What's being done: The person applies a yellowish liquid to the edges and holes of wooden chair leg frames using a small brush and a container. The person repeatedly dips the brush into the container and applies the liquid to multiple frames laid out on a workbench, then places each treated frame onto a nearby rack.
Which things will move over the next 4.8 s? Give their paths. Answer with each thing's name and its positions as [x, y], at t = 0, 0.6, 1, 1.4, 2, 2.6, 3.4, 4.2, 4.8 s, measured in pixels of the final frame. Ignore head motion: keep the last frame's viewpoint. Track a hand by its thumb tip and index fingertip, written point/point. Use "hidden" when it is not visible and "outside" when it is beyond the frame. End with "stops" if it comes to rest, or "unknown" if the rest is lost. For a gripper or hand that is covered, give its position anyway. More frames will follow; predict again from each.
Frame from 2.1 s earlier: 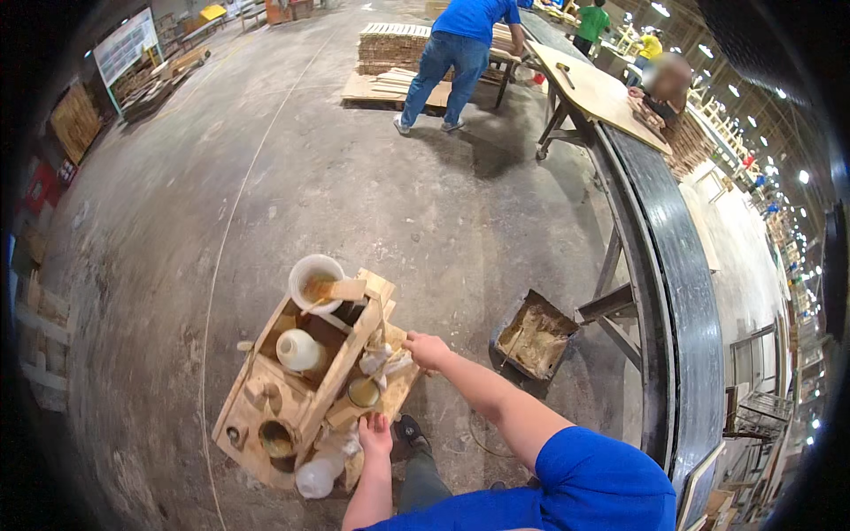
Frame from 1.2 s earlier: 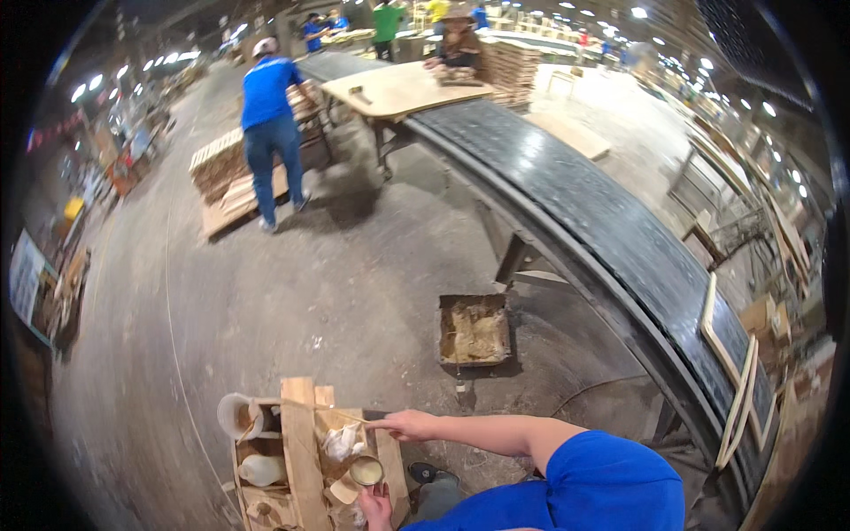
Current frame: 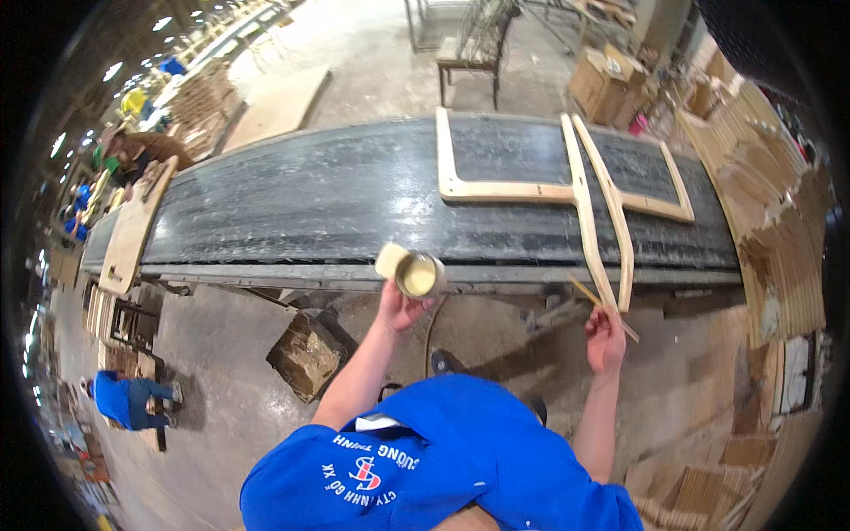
glue cup with wooden handle: [417, 275] [429, 226] [455, 210] [439, 201] [434, 192] [432, 200] [396, 247] [401, 254] [407, 247]
thin wooden glue brush: [604, 308] [540, 190] [480, 166] [478, 175] [467, 184] [476, 161] [455, 172] stops
left hand: [396, 267]/[419, 262] [409, 222]/[427, 218] [431, 206]/[442, 205] [413, 199]/[428, 197] [410, 192]/[424, 188] [409, 202]/[424, 198] [376, 251]/[391, 242] [380, 256]/[395, 249] [386, 250]/[401, 242]
right hand: [615, 312]/[607, 304] [537, 189]/[538, 186] [475, 168]/[477, 172] [475, 168]/[474, 175] [478, 173]/[477, 181] [479, 153]/[480, 158] [447, 174]/[457, 173] [447, 165]/[456, 164] [457, 168]/[458, 168]

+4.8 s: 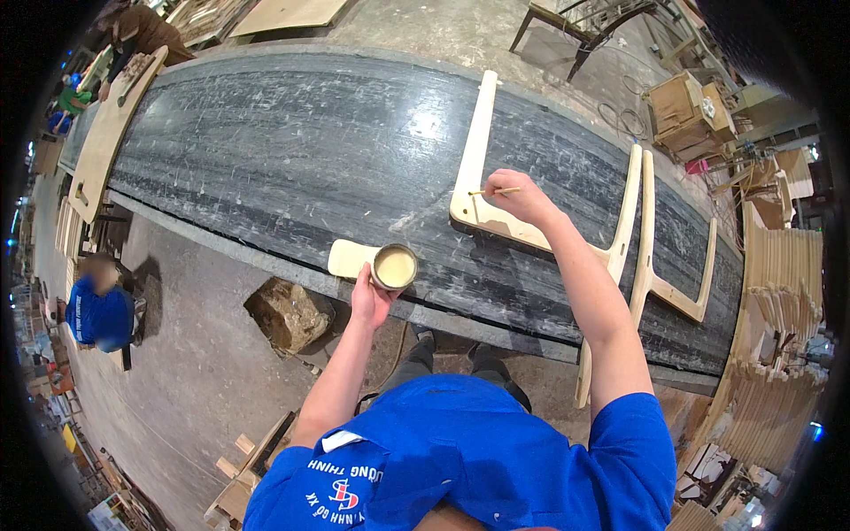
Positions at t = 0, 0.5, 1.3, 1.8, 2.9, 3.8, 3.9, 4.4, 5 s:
glue cup with wooden handle: [392, 267] [452, 223] [550, 236] [516, 241] [485, 267] [592, 263] [595, 262] [616, 254] [570, 258]
thin wooden glue brush: [494, 191] [534, 212] [600, 260] [618, 249] [592, 238] [647, 268] [654, 270] [650, 267] [649, 244]
left hand: [365, 263]/[387, 253] [421, 220]/[434, 216] [525, 225]/[539, 223] [490, 237]/[505, 232] [459, 265]/[476, 257] [573, 258]/[580, 253] [575, 259]/[584, 253] [599, 248]/[607, 244] [549, 260]/[560, 252]
right hand: [491, 190]/[492, 190] [534, 204]/[534, 211] [608, 254]/[603, 258] [615, 245]/[618, 250] [588, 238]/[593, 238] [653, 260]/[647, 265] [661, 266]/[656, 267] [659, 263]/[654, 270] [646, 242]/[648, 244]

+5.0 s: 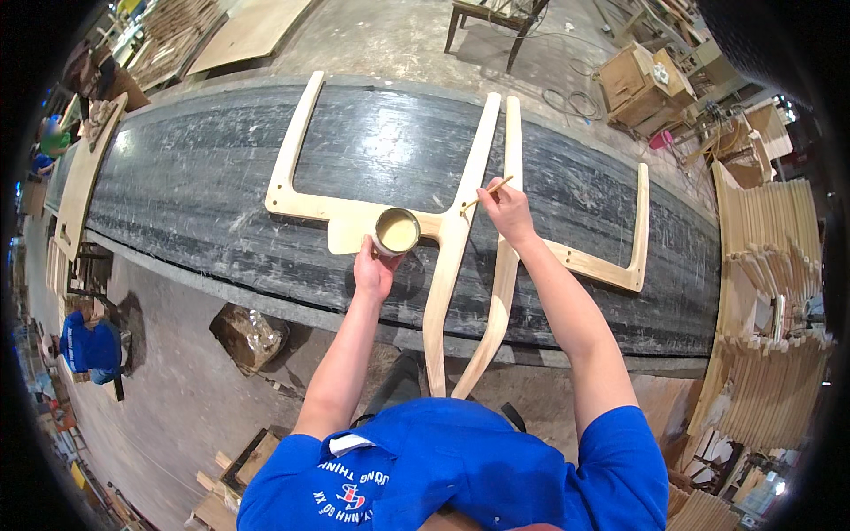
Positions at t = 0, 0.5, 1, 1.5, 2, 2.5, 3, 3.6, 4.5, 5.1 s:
glue cup with wooden handle: [396, 231] [386, 234] [388, 248] [475, 248] [493, 229] [452, 237] [435, 253] [450, 258] [523, 247] [537, 246]
thin wooden glue brush: [487, 192] [474, 197] [487, 204] [543, 225] [556, 230] [553, 203] [525, 208] [530, 198] [593, 243] [615, 242]
left hand: [365, 235]/[384, 227] [353, 240]/[372, 230] [357, 257]/[373, 245] [444, 256]/[456, 245] [461, 235]/[477, 224] [424, 245]/[437, 234] [406, 263]/[422, 250] [420, 268]/[435, 254] [495, 250]/[508, 241] [512, 247]/[522, 239]
right hand: [479, 191]/[488, 193] [467, 195]/[476, 196] [481, 206]/[481, 206] [541, 216]/[537, 226] [563, 221]/[560, 229] [549, 197]/[554, 203] [517, 208]/[527, 209] [524, 201]/[529, 199] [601, 237]/[598, 240] [621, 232]/[618, 240]

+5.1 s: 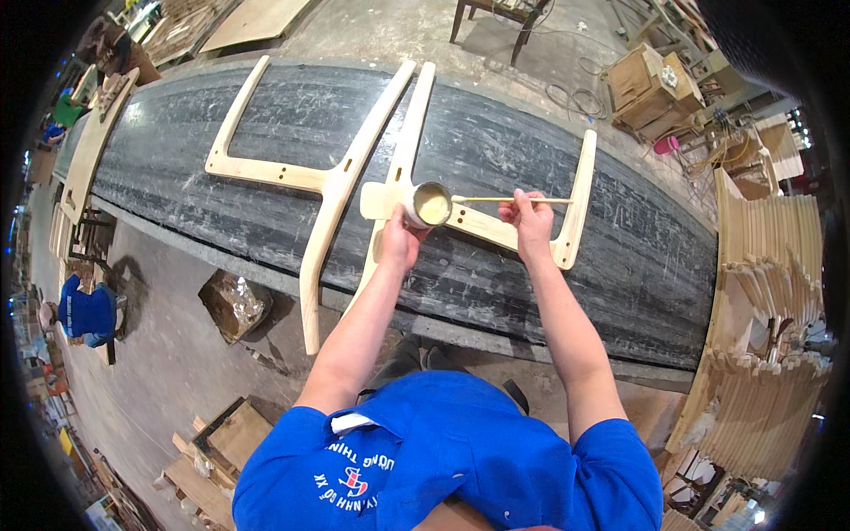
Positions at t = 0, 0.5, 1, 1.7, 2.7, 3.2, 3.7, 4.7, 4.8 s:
glue cup with wooden handle: [429, 204] [388, 226] [385, 229] [393, 229] [537, 237] [515, 245] [483, 256] [474, 261] [472, 261]
thin wooden glue brush: [513, 199] [485, 204] [484, 196] [493, 208] [599, 254] [615, 253] [585, 252] [583, 237] [588, 240]
left hand: [396, 203]/[414, 198] [357, 230]/[373, 222] [353, 236]/[370, 226] [362, 232]/[377, 224] [512, 231]/[526, 226] [490, 240]/[503, 234] [456, 258]/[469, 250] [447, 264]/[461, 255] [446, 264]/[460, 255]
right hand: [520, 188]/[519, 198] [475, 203]/[486, 204] [476, 194]/[488, 197] [491, 210]/[489, 209] [602, 250]/[601, 253] [610, 247]/[612, 252] [579, 251]/[585, 252] [578, 239]/[585, 237] [587, 241]/[588, 239]

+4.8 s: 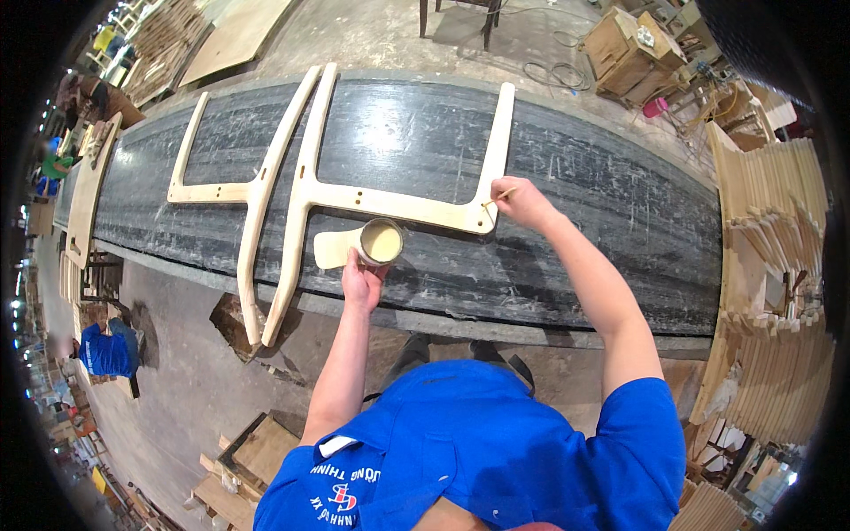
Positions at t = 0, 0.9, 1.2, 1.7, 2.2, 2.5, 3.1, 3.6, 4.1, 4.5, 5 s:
glue cup with wooden handle: [380, 242] [379, 251] [382, 255] [384, 256] [379, 262] [403, 264] [612, 348] [571, 302] [568, 314] [591, 323] [618, 312]
thin wooden glue brush: [498, 196] [523, 212] [522, 222] [503, 204] [497, 217] [561, 231] [683, 436] [741, 356] [817, 268] [822, 245] hidden
left hand: [351, 248]/[367, 238] [351, 254]/[367, 245] [353, 260]/[369, 249] [356, 261]/[372, 251] [348, 266]/[364, 255] [381, 259]/[399, 249] [608, 331]/[618, 333] [564, 286]/[579, 284] [561, 310]/[573, 293] [584, 327]/[591, 308] [614, 312]/[619, 293]
right hand: [496, 198]/[497, 195] [526, 205]/[526, 210] [526, 213]/[526, 218] [497, 206]/[503, 205] [496, 220]/[490, 224] [565, 225]/[556, 229] [695, 425]/[695, 417] [769, 333]/[766, 321] unknown

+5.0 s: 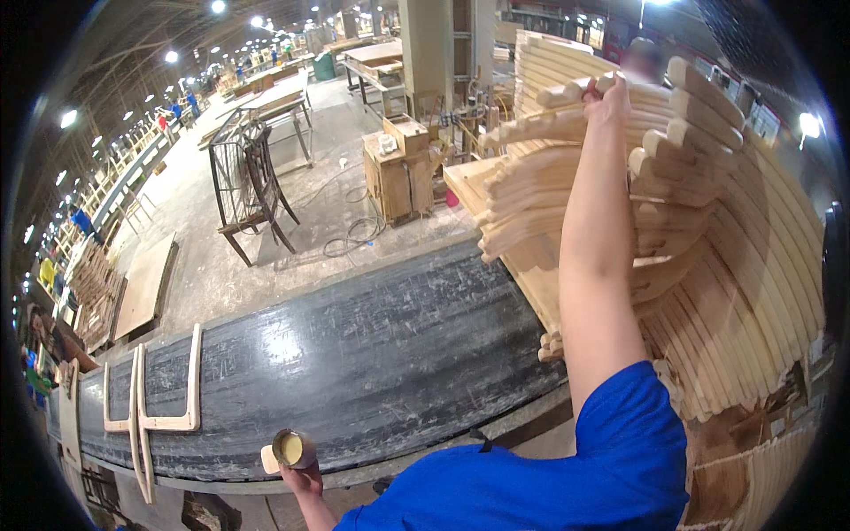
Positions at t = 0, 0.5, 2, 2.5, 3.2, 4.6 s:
glue cup with wooden handle: [292, 450] [314, 458] [315, 498] [398, 444] [369, 354] outside
thin wooden glue brush: [582, 96] hidden hidden hidden hidden [430, 282]
wooden chair side frame: [600, 88] [600, 65] [319, 397] stops
wooden chair side frame: [738, 119] [738, 119] [738, 119] [738, 119] [704, 93] [411, 324]
left hand: [278, 452]/[283, 437] [300, 460]/[307, 446] [291, 497]/[304, 484] [386, 430]/[400, 426] [349, 361]/[358, 344] outside
right hand: [616, 68]/[610, 75] [612, 47]/[603, 49] [485, 400]/[486, 388] [779, 175]/[792, 150] [808, 196]/[816, 182] [413, 340]/[406, 316]

